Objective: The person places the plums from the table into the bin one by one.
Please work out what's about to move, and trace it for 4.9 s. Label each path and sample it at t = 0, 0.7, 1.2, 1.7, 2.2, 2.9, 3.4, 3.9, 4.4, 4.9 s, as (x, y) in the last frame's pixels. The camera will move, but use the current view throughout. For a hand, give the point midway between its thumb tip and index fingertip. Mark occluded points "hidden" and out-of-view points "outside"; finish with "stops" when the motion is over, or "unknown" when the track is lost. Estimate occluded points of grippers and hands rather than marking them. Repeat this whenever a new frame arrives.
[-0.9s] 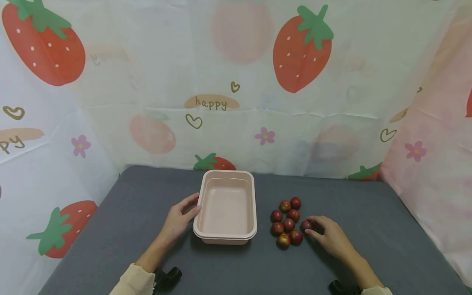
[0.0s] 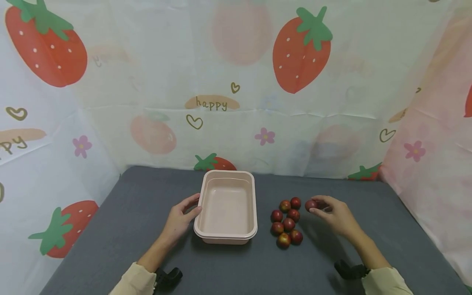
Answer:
red and yellow plum: (310, 205) (292, 182) (278, 178) (264, 174) (248, 173) (238, 175) (233, 179) (231, 183) (238, 191) (238, 191)
right hand: (303, 200) (286, 179) (272, 174) (258, 172) (243, 172) (233, 174) (229, 180) (226, 183) (227, 183) (238, 175)

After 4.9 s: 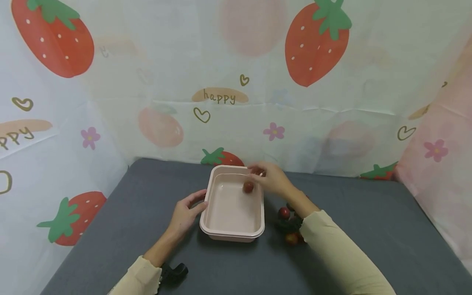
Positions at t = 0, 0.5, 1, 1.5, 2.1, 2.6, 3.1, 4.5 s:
red and yellow plum: (301, 236) (301, 236) (301, 236) (301, 236) (303, 234) (302, 234) (303, 234) (307, 221)
right hand: (245, 171) (271, 178) (292, 199) (297, 220) (294, 227) (294, 227) (294, 228) (299, 215)

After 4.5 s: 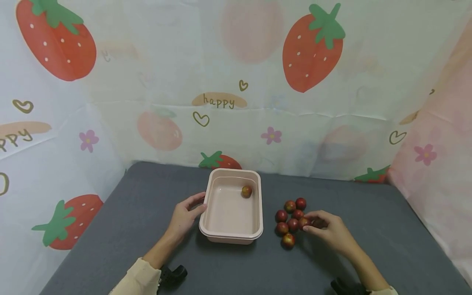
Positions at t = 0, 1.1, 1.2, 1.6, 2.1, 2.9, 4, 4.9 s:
red and yellow plum: (304, 223) (284, 192) (282, 189) (275, 184) (268, 178) (252, 173) (242, 174) (243, 177)
right hand: (296, 217) (278, 188) (276, 186) (268, 180) (260, 176) (245, 172) (236, 174) (234, 178)

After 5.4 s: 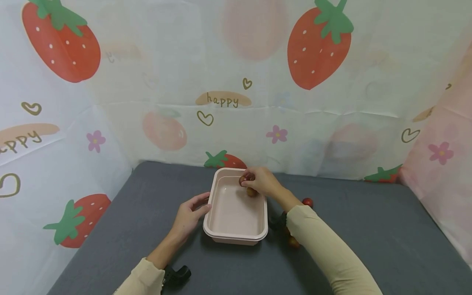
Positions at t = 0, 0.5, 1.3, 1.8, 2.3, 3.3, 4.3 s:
red and yellow plum: (243, 181) (248, 214) stops
right hand: (239, 179) (240, 178) (258, 175) (284, 191) (290, 210) (286, 232) (285, 235)

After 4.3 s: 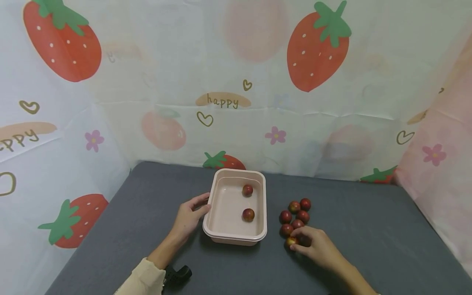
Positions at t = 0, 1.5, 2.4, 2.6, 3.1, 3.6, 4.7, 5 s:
red and yellow plum: (292, 243) (293, 208) (276, 188) (272, 186) (255, 180) (243, 183) (240, 183) (239, 185)
right hand: (284, 235) (286, 203) (269, 184) (265, 183) (250, 178) (239, 180) stops

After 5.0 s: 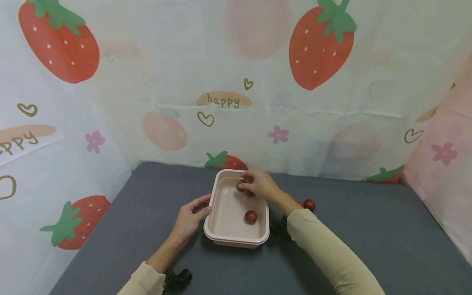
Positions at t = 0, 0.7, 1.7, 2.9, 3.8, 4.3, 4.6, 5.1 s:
red and yellow plum: (241, 186) (227, 197) stops
dark red plum: (309, 205) hidden hidden (309, 203) (310, 203) (310, 197) (308, 193) (304, 183)
right hand: (237, 180) (251, 175) (294, 198) (300, 198) (301, 197) (301, 192) (300, 187) (297, 178)

